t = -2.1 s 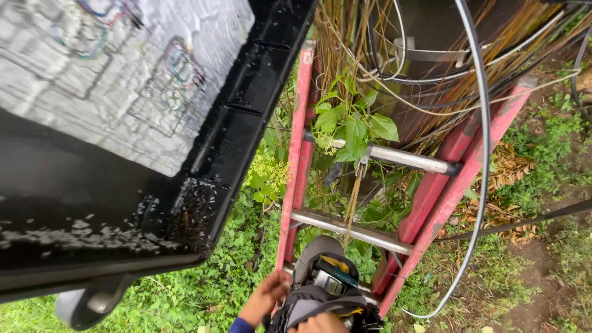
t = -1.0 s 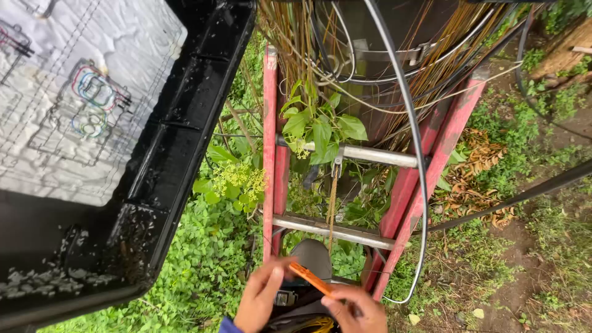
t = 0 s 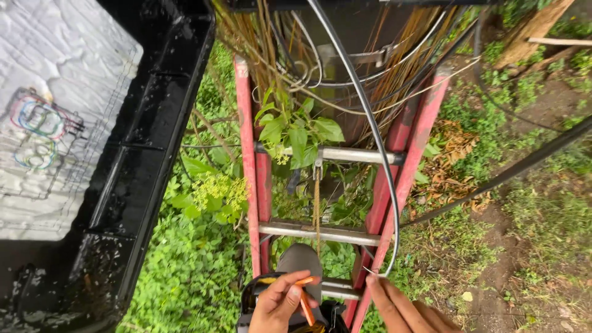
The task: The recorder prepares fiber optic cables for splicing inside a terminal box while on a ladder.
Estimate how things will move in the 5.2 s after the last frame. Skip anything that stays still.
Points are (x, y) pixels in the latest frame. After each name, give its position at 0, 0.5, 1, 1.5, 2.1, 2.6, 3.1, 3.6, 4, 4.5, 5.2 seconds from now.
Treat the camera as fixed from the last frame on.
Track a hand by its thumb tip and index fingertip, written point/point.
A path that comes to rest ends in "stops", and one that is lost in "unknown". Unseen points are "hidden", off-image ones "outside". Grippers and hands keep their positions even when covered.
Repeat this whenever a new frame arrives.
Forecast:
gray fiber optic drop cable: (380, 148) (426, 124) (367, 122) (359, 117) (355, 122) (357, 116) (360, 115) (355, 116) (356, 106) (351, 110) (366, 110)
orange fiber holder guide: (305, 301) (306, 284) (293, 217) (296, 189) (304, 203) (332, 226) (325, 222) (315, 210) (305, 187) (249, 164) (248, 165)
left hand: (297, 285)/(306, 269) (294, 275)/(302, 257) (272, 214)/(280, 181) (274, 183)/(273, 133) (284, 197)/(284, 138) (323, 220)/(326, 169) (323, 222)/(345, 215) (310, 204)/(332, 200) (301, 181)/(321, 178) (255, 162)/(275, 157) (273, 172)/(276, 173)
right hand: (386, 313)/(375, 277) (414, 278)/(396, 257) (367, 281)/(363, 283) (346, 268)/(338, 268) (339, 257)/(330, 256) (343, 244)/(336, 237) (337, 240)/(332, 231) (328, 230)/(327, 243) (317, 208)/(312, 218) (316, 222)/(317, 237) (324, 219)/(325, 230)

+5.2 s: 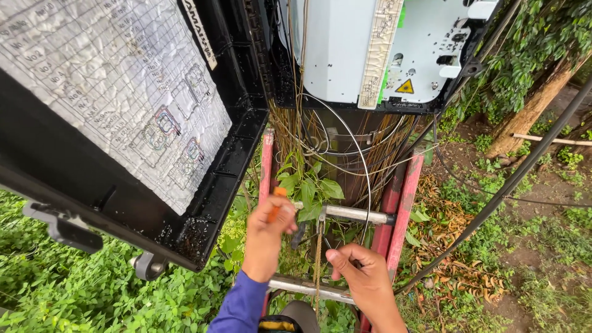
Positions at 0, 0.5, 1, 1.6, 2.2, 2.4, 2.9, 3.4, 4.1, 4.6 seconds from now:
gray fiber optic drop cable: (366, 173) (388, 185) (377, 175) (395, 179) (383, 176) (376, 176) stops
orange fiber holder guide: (277, 204) (305, 270) hidden hidden hidden hidden hidden hidden hidden hidden
clear plastic packet with green connector: hidden hidden hidden hidden (352, 266) (337, 272) (337, 270) (331, 271) (319, 263) (323, 271)
left hand: (294, 211)/(296, 212) (304, 285)/(313, 271) outside (318, 273)/(327, 260) (347, 281)/(343, 268) (339, 274)/(336, 265) (338, 263)/(337, 264) (336, 250)/(336, 255) (307, 232)/(314, 242) (306, 228)/(313, 240)
right hand: (331, 254)/(332, 265) (320, 270)/(323, 264) (315, 277)/(321, 273) (320, 284)/(320, 270) (372, 275)/(363, 235) (352, 266)/(350, 254) (348, 275)/(350, 266) (341, 259)/(343, 254) (324, 271)/(329, 265) (326, 285)/(328, 278)

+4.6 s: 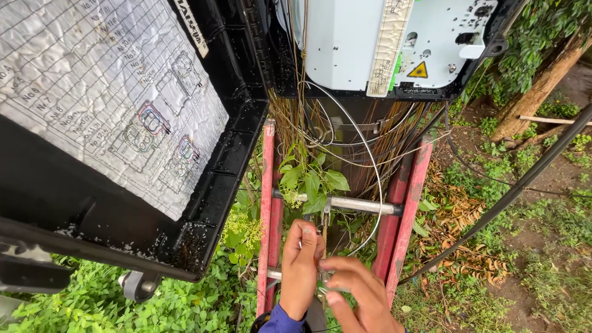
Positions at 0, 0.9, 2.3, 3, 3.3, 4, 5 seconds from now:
gray fiber optic drop cable: (377, 176) (373, 175) (374, 170) (364, 169) (348, 170) (332, 171) (394, 167)
clear plastic packet with green connector: (323, 273) (333, 237) (334, 253) (226, 261) (309, 276) (298, 271) (286, 255)
small orange connector boot: hidden (333, 247) (344, 245) (345, 256) (334, 252) (320, 252) (313, 242)
left hand: (305, 227)/(312, 239) (328, 248)/(332, 248) (330, 251)/(335, 235) (232, 241)/(233, 250) (330, 268)/(324, 249) (318, 259)/(318, 251) (307, 247)/(311, 234)
right hand: (326, 288)/(328, 282) (342, 255)/(342, 244) (346, 251)/(345, 245) (348, 261)/(344, 254) (338, 259)/(335, 250) (332, 254)/(326, 252) (335, 258)/(332, 236)

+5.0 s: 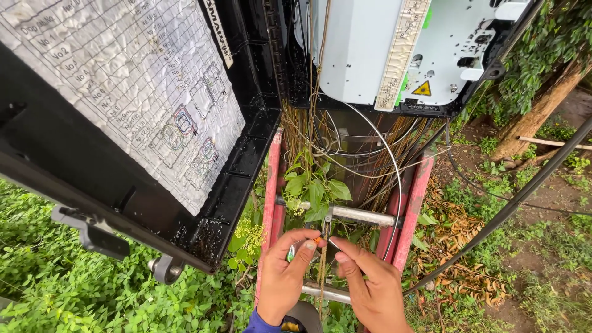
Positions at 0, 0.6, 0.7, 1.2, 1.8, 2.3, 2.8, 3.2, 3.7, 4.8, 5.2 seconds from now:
gray fiber optic drop cable: (397, 171) (422, 169) (419, 169) (428, 172) (425, 172) (423, 170) (424, 165) (428, 168) (408, 166) (394, 179) (389, 171)
clear plastic packet with green connector: (292, 253) (294, 256) (294, 256) (289, 258) (288, 257) (288, 257) (289, 257) (292, 258) (299, 252) (318, 252) (327, 262)
small orange connector boot: (318, 241) (319, 250) (318, 250) (321, 249) (318, 248) (320, 250) (319, 247) (321, 250) (331, 239) (338, 243) (349, 255)
left hand: (312, 245)/(316, 233) (318, 253)/(320, 244) (317, 252)/(319, 245) (316, 253)/(319, 246) (313, 252)/(316, 246) (314, 252)/(318, 245) (313, 252)/(317, 244) (316, 254)/(321, 247) (323, 250)/(326, 237) (329, 244)/(332, 243) (337, 260)/(340, 259)
right hand: (339, 256)/(336, 235) (329, 261)/(330, 247) (329, 262)/(329, 247) (327, 265)/(326, 251) (326, 263)/(326, 252) (327, 263)/(326, 251) (325, 261)/(325, 250) (330, 262)/(327, 250) (334, 264)/(333, 248) (339, 254)/(333, 240) (344, 263)/(346, 250)

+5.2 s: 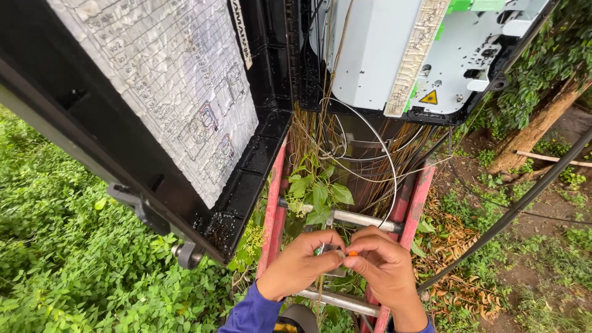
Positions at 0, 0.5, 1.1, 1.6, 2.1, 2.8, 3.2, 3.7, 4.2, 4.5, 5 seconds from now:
gray fiber optic drop cable: (393, 174) (390, 168) (406, 170) (401, 171) (390, 174) (395, 169) (402, 174) (423, 175) (414, 178) (409, 180) (406, 178)
orange fiber holder guide: hidden hidden hidden hidden outside (327, 247) (327, 245) (325, 238) (335, 249) (326, 250) (329, 255)
small orange connector boot: (352, 253) (337, 252) (320, 249) (312, 259) (309, 264) (335, 209) (329, 213) hidden hidden hidden hidden
left hand: (341, 258)/(343, 257) (342, 259)/(345, 258) (289, 298)/(299, 289) outside outside (310, 243)/(309, 240) (318, 246)/(324, 235) (319, 234)/(325, 221) (327, 250)/(331, 239) (324, 253)/(328, 244) (317, 275)/(315, 262)
right hand: (347, 261)/(349, 249) (349, 258)/(349, 251) (338, 270)/(339, 261) (333, 276)/(332, 266) (329, 283)/(330, 271) (351, 245)/(346, 239) (344, 248)/(342, 240) (340, 258)/(343, 250) (331, 257)/(333, 246) (329, 262)/(327, 256) (329, 263)/(330, 254)

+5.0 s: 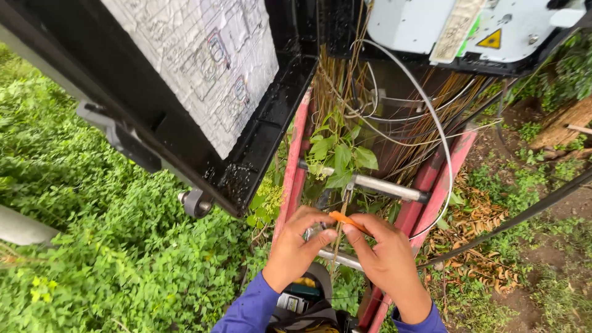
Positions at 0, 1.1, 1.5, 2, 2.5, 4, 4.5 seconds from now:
gray fiber optic drop cable: (444, 143) (416, 149) (409, 147) (398, 145) (392, 124) (540, 135) (553, 142)
orange fiber holder guide: (347, 221) (334, 229) (330, 236) (327, 231) (368, 224) (368, 177) (379, 185)
blue and silver fiber cleaver: (293, 302) (297, 306) (298, 307) (296, 271) (350, 259) (341, 199) (349, 204)
left hand: (332, 240)/(331, 227) (288, 299)/(288, 292) (297, 310)/(303, 306) (288, 269)/(286, 264) (335, 275)/(331, 269) (345, 182)/(341, 166) (357, 187)/(353, 167)
right hand: (346, 230)/(347, 220) (333, 231)/(331, 228) (328, 236)/(330, 233) (327, 236)/(328, 232) (382, 219)/(365, 214) (383, 213)/(403, 207) (379, 182)/(366, 177)

